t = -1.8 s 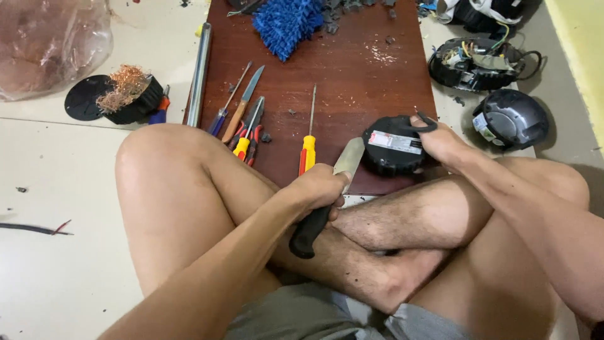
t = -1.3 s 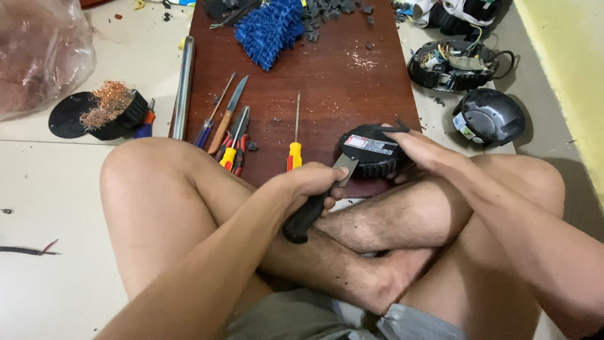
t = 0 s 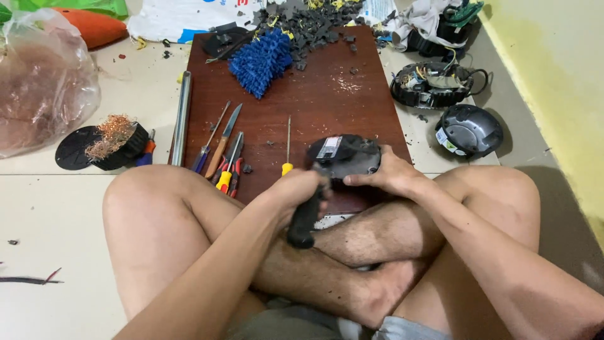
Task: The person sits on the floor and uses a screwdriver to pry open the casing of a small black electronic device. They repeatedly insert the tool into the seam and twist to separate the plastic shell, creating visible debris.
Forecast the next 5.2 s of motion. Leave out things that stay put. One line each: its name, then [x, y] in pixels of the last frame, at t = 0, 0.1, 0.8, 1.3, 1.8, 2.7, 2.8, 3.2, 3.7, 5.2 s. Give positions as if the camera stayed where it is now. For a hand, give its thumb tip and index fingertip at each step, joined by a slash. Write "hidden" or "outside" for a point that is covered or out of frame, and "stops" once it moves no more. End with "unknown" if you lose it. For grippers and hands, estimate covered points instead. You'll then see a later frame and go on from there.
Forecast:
round black ribbed device with cable: [353, 164] [357, 164] [352, 169] [354, 179] [352, 190] [390, 141] [397, 131] [387, 123] stops
round black cover with label: [334, 149] [338, 144] [347, 137] [336, 144] [325, 163] [312, 113] [325, 153] [335, 168] [336, 177] [454, 81]
large knife with black handle: [311, 198] [300, 195] [263, 164] [263, 171] stops
left hand: [325, 182]/[328, 190] [308, 187]/[312, 193] [287, 179]/[270, 167] [333, 155]/[314, 151] [318, 166]/[323, 178] [305, 125]/[300, 117] [306, 167]/[320, 156] [320, 190]/[335, 165] [308, 198]/[317, 162] [302, 185]/[306, 187]
right hand: [344, 177]/[376, 147] [353, 183]/[356, 162] [360, 132]/[367, 133] [360, 142]/[358, 131] [350, 181]/[354, 173] [404, 141]/[399, 134] [414, 135]/[415, 148] [353, 167]/[348, 161] [349, 170]/[344, 166] [474, 91]/[462, 86]

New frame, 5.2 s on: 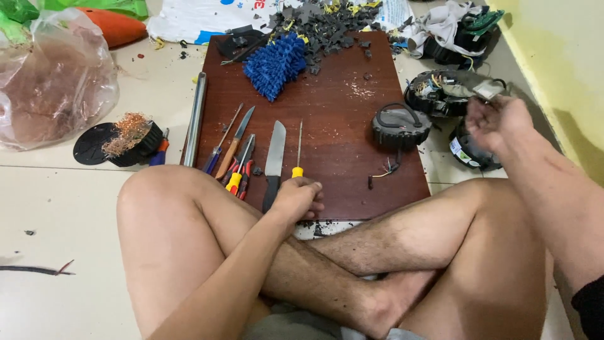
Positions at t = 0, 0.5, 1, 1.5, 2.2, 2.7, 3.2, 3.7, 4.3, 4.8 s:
round black ribbed device with cable: [400, 127] [400, 135] [383, 155] [389, 161] [386, 160] [389, 161] [390, 163] [392, 163] [385, 180] [381, 181]
yellow and red screwdriver: [297, 168] [298, 171] [297, 170] [297, 169] [258, 139] [267, 143] stops
thin screwdriver with blue handle: [224, 139] [224, 139] [224, 139] [224, 139] [224, 139] [224, 139] [224, 139] [236, 141] [324, 191] [329, 211]
left hand: [315, 186]/[319, 188] [306, 206]/[301, 187] [304, 204]/[303, 187] [305, 205]/[301, 185] [261, 161]/[248, 150] [252, 160]/[238, 144] [252, 166]/[243, 163] [230, 146]/[219, 161] [313, 196]/[315, 191] [317, 217]/[327, 217]
right hand: [495, 97]/[484, 92] [407, 142]/[419, 138] [358, 147]/[402, 126] [404, 150]/[408, 135] [382, 164]/[404, 131] [383, 166]/[405, 133] [383, 167]/[405, 134] [382, 168]/[403, 136] [370, 177]/[388, 151] [370, 179]/[385, 152]

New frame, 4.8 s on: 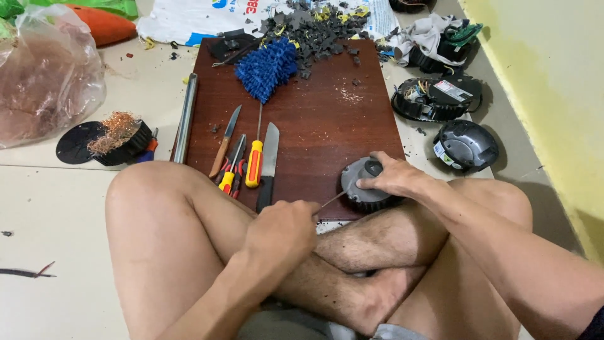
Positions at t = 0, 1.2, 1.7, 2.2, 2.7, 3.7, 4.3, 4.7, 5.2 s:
round black ribbed device with cable: [368, 184] [363, 184] [361, 190] [357, 191] [357, 192] [362, 184] [363, 191] [364, 185] [362, 190]
thin screwdriver with blue handle: [317, 210] [333, 206] [325, 211] [317, 216] [307, 204] [316, 198] [326, 218] [335, 218] [331, 201]
left hand: [306, 219]/[316, 219] [334, 223]/[332, 210] [320, 193]/[320, 194] [319, 230]/[320, 220] [308, 208]/[308, 209] [309, 205]/[315, 199] [319, 230]/[324, 226] [334, 226]/[335, 212] [313, 213]/[325, 222]
right hand: [357, 182]/[372, 157] [353, 181]/[368, 155] [345, 194]/[356, 161] [350, 190]/[360, 161] [348, 196]/[352, 164] [354, 182]/[367, 156] [354, 193]/[359, 162] [360, 188]/[369, 157] [353, 192]/[362, 163]

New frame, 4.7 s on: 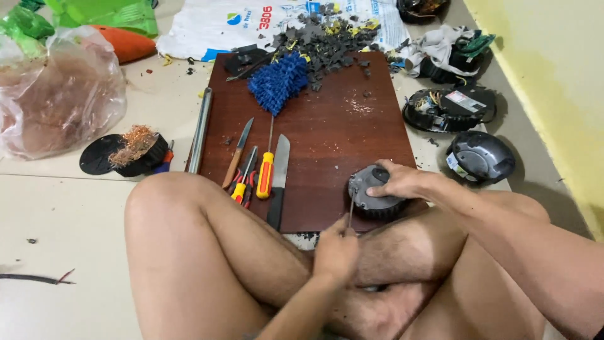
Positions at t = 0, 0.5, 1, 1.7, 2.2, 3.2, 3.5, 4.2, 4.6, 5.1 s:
round black ribbed device with cable: [377, 192] [374, 196] [375, 195] [377, 194] [369, 197] [367, 196] [367, 195] [372, 195] [359, 203] [364, 170]
thin screwdriver with blue handle: [349, 223] [345, 206] [357, 222] [360, 208] [331, 211] [319, 197] [323, 208] [336, 208] [328, 202] [313, 207]
left hand: [348, 232]/[348, 218] [328, 218]/[339, 228] [362, 256]/[355, 227] [362, 234]/[358, 211] [320, 223]/[329, 215] [314, 203]/[314, 197] [310, 218]/[321, 212] [317, 218]/[325, 235] [322, 223]/[327, 206] [310, 216]/[313, 207]
right hand: [372, 194]/[380, 163] [366, 198]/[374, 170] [371, 199]/[374, 165] [368, 195]/[380, 168] [359, 195]/[370, 170] [359, 194]/[371, 169] [358, 195]/[369, 168] [366, 199]/[365, 166] [349, 208]/[349, 178] [357, 172]/[383, 150]

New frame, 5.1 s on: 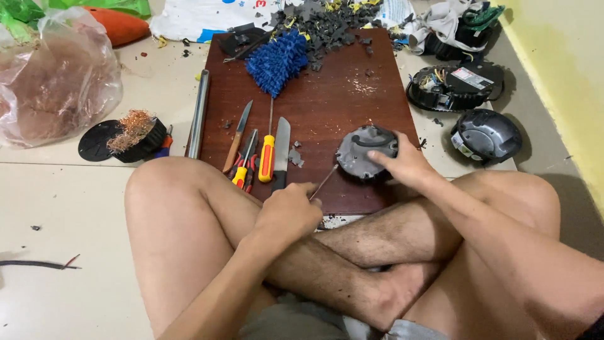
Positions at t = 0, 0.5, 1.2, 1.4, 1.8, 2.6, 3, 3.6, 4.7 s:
round black ribbed device with cable: [367, 154] [371, 176] [371, 176] [371, 176] [368, 179] [365, 180] [367, 180] [371, 182] [373, 182]
thin screwdriver with blue handle: [315, 192] [321, 200] [340, 193] [341, 198] [324, 192] [346, 201] [325, 195] hidden [339, 190]
left hand: [313, 201]/[316, 193] [313, 210]/[319, 203] [339, 217]/[338, 205] [343, 225]/[340, 205] [316, 201]/[326, 196] [347, 208]/[346, 195] [317, 205]/[325, 199] [321, 193]/[313, 199] [328, 199]/[326, 195]
right hand: [360, 156]/[387, 133] [356, 147]/[377, 150] [362, 151]/[376, 158] [366, 151]/[378, 158] [368, 152]/[379, 161] stops

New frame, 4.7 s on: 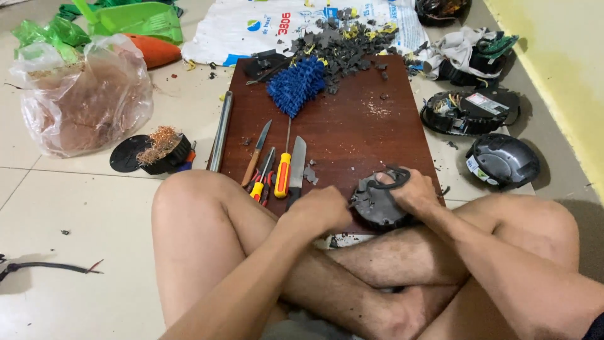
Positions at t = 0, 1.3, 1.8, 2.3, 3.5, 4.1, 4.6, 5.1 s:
thin screwdriver with blue handle: [350, 207] [348, 222] [343, 225] [345, 217] [343, 211] [351, 217] [357, 222] [356, 215]
left hand: [338, 215]/[337, 211] [338, 232]/[352, 221] [337, 232]/[346, 226] [342, 225]/[345, 213] [344, 217]/[349, 210] [347, 208]/[343, 208] [356, 241]/[357, 225] [352, 223]/[356, 215]
right hand: [377, 175]/[388, 183] [380, 171]/[391, 180] [382, 170]/[392, 181] [381, 172]/[391, 180] [385, 170]/[394, 180] [383, 170]/[393, 176] [388, 168]/[401, 179] [386, 169]/[398, 178]

